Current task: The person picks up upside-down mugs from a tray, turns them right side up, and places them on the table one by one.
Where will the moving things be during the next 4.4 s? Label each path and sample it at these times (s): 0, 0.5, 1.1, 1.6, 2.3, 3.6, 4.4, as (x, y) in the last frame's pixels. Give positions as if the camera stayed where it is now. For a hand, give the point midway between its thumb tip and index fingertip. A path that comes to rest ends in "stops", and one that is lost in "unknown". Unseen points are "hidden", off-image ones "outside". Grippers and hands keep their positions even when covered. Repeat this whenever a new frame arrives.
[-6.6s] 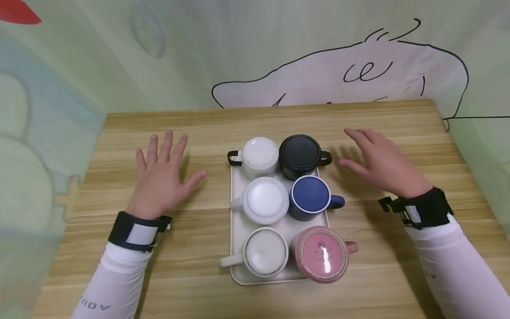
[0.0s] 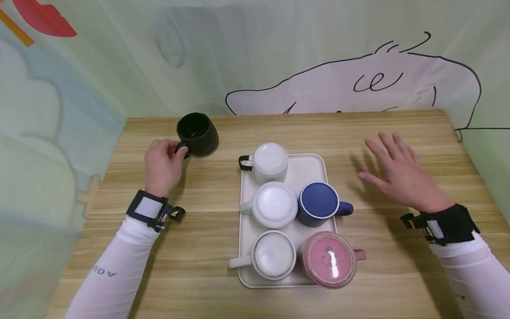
left hand: (175, 147) (177, 146) (177, 145) (176, 144) (181, 139) (211, 177) unknown

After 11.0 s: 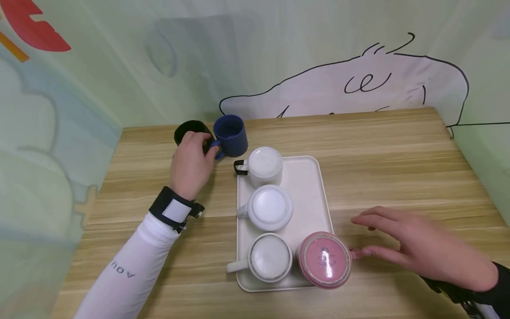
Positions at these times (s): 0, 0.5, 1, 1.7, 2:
pink patterned mug: (324, 260) (325, 259) (324, 257) (329, 231) hidden
left hand: (205, 143) (206, 159) (209, 188) (214, 193) unknown
right hand: (345, 237) (336, 258) (334, 254) (343, 228) unknown

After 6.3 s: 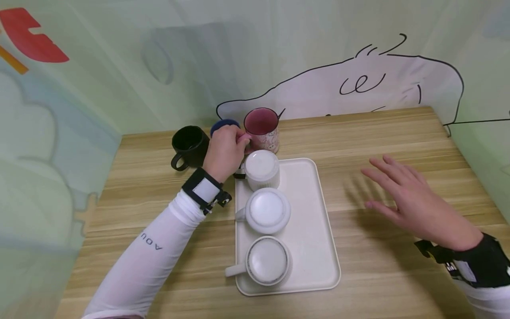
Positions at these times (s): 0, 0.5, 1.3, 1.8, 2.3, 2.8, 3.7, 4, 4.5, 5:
white ribbed mug with black handle: (262, 170) (262, 170) (262, 170) (262, 170) (262, 170) (266, 165) (283, 126) (288, 117) (289, 113) (295, 111)
left hand: (239, 139) (240, 139) (230, 149) (235, 167) (236, 170) (239, 166) (250, 143) (254, 137) (263, 138) (268, 138)

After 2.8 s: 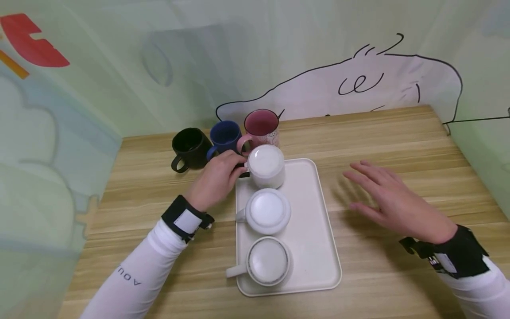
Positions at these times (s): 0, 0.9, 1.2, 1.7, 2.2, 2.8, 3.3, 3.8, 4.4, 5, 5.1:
white ribbed mug with black handle: (266, 166) (283, 126) (287, 117) (288, 113) (294, 110) (313, 107) (317, 109) (314, 116) (306, 126) (301, 132) (301, 132)
left hand: (239, 167) (250, 143) (254, 137) (263, 138) (268, 138) (251, 136) (229, 151) (216, 168) (207, 184) (203, 193) (202, 194)
right hand: (337, 189) (307, 158) (285, 148) (279, 143) (287, 142) (309, 137) (319, 134) (318, 134) (311, 136) (306, 140) (306, 140)

